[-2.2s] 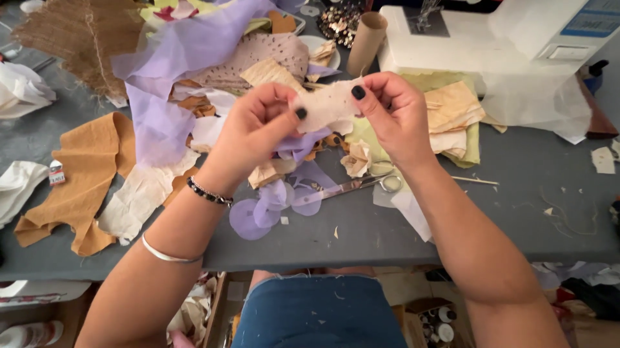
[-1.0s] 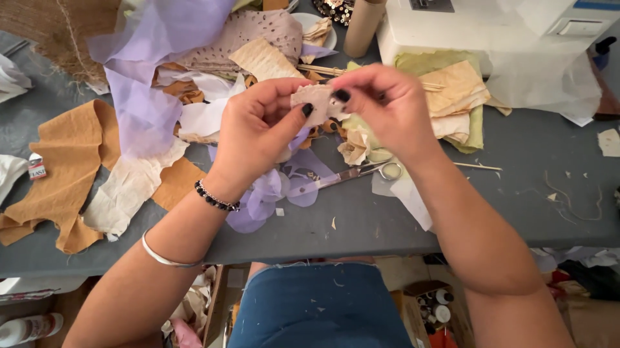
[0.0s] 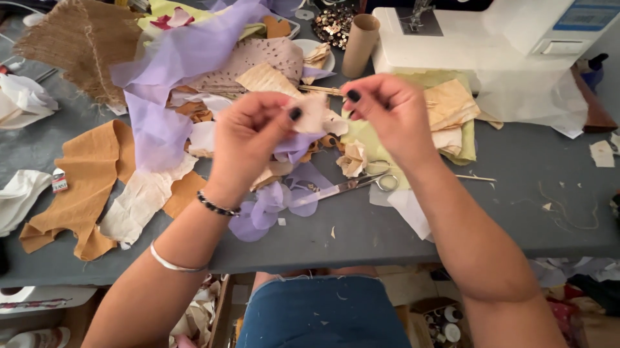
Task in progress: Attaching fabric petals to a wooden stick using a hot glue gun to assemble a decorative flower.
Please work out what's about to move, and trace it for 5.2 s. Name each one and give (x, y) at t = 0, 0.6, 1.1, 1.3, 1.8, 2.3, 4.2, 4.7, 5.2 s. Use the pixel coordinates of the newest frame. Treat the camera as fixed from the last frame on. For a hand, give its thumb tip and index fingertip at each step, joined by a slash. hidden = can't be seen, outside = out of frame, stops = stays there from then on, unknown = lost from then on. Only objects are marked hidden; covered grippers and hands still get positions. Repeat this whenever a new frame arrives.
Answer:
cream fabric petal cutout: (335, 124) (335, 124) (342, 114) (348, 116) (384, 199) (422, 261) (466, 236) stops
cream fabric flower on wooden stick: (355, 159) (355, 159) (355, 159) (355, 159) (355, 159) (355, 159) (355, 159) (360, 158) outside
black hot glue gun: (616, 211) (616, 211) (616, 211) (616, 211) (616, 211) (616, 211) outside outside outside
left hand: (301, 115)/(296, 102) (293, 299)/(308, 299) outside outside (357, 210)/(343, 236) (389, 269)/(396, 253) (343, 182)/(344, 153) (362, 163)/(353, 158) outside
right hand: (347, 89)/(343, 89) (342, 119)/(333, 105) (347, 106)/(356, 87) (352, 102)/(357, 91) (423, 190)/(427, 172) (421, 260)/(421, 246) outside unknown

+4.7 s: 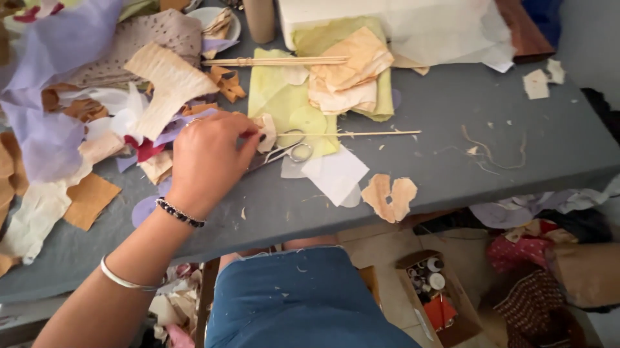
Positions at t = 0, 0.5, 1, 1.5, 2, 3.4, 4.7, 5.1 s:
cream fabric flower on wooden stick: (265, 133) outside outside outside outside outside (612, 143) (607, 144)
left hand: (262, 138)/(253, 135) outside outside outside (568, 287)/(572, 280) (569, 316)/(557, 306) (570, 316)/(554, 308) (570, 327)/(566, 320)

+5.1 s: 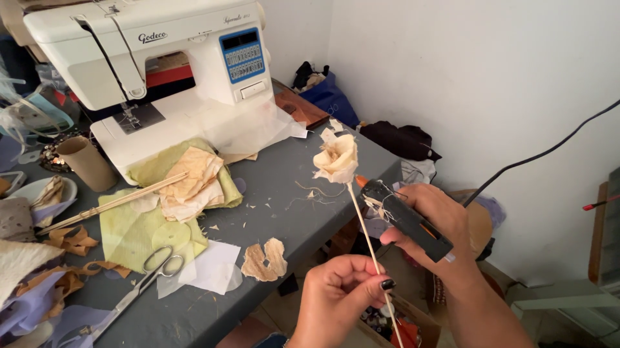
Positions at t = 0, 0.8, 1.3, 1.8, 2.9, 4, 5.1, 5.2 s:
cream fabric petal cutout: (263, 261) (263, 261) (263, 261) (263, 261) (255, 264) (182, 341) (170, 344) (173, 340)
cream fabric flower on wooden stick: (337, 160) (336, 163) (336, 164) (344, 160) (155, 304) (171, 318) (162, 323) (162, 316)
black hot glue gun: (407, 220) (407, 222) (404, 227) (406, 224) (326, 174) stops
left hand: (384, 278)/(383, 275) (384, 283)/(387, 274) (385, 283)/(389, 275) (380, 286)/(385, 279) outside outside outside outside
right hand: (383, 239)/(397, 210) (381, 241)/(396, 212) (381, 250)/(394, 213) (380, 245)/(393, 207) (257, 299)/(252, 273) (186, 324)/(180, 326) (255, 310)/(252, 316) (263, 331)/(254, 336)

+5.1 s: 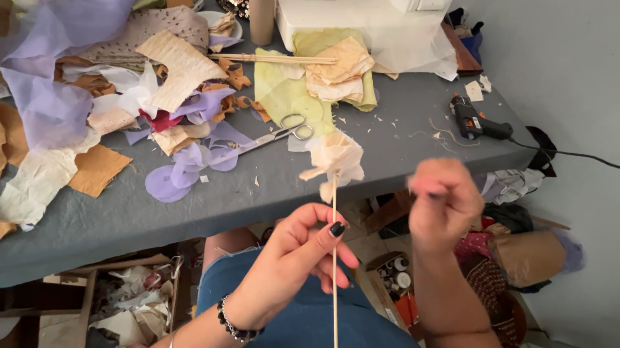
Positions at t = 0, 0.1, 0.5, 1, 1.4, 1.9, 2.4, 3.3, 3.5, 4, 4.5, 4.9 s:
cream fabric petal cutout: (325, 179) (327, 178) (354, 215) (344, 230) (343, 224) (328, 217) (331, 213) (296, 208) (295, 214) (306, 199) (316, 215) (315, 231)
cream fabric flower on wooden stick: (336, 158) (336, 153) (369, 198) (368, 224) (371, 218) (345, 203) (332, 199) (295, 188) (294, 188) (303, 184) (310, 194) (308, 206)
left hand: (338, 229)/(340, 230) (337, 228)/(339, 227) (337, 241)/(334, 230) (325, 251)/(327, 245) (320, 246)/(321, 236) (313, 218)/(324, 217) (321, 221)/(328, 221) (282, 196)/(284, 194) (283, 194)/(283, 190) (300, 203)/(300, 193) (300, 212)/(301, 204) (295, 220)/(290, 211)
right hand: (429, 183)/(412, 189) (428, 202)/(396, 208) (359, 223)/(360, 205) (360, 266)/(364, 203) (366, 244)/(363, 210) (347, 230)/(375, 193) (336, 211)/(348, 200) (308, 196)/(308, 200) (303, 206)/(302, 212) (305, 195)/(314, 185) (308, 221)/(308, 226) (322, 211)/(311, 193)

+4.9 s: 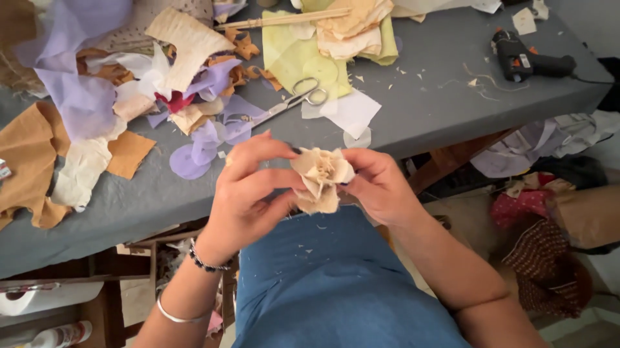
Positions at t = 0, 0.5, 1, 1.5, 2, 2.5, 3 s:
cream fabric flower on wooden stick: (321, 175) (320, 244) (316, 255) (315, 262) (312, 264) (317, 273) (316, 272)
left hand: (306, 190)/(300, 182) (350, 273)/(323, 220) (309, 258)/(313, 222) (308, 268)/(306, 259) (311, 273)/(308, 248) (303, 269)/(308, 256) (316, 281)/(311, 262)
right hand: (337, 179)/(326, 162) (342, 239)/(341, 230) (341, 245)/(331, 238) (329, 249)/(325, 249) (329, 260)/(319, 255) (325, 260)/(320, 253) (329, 272)/(320, 255)

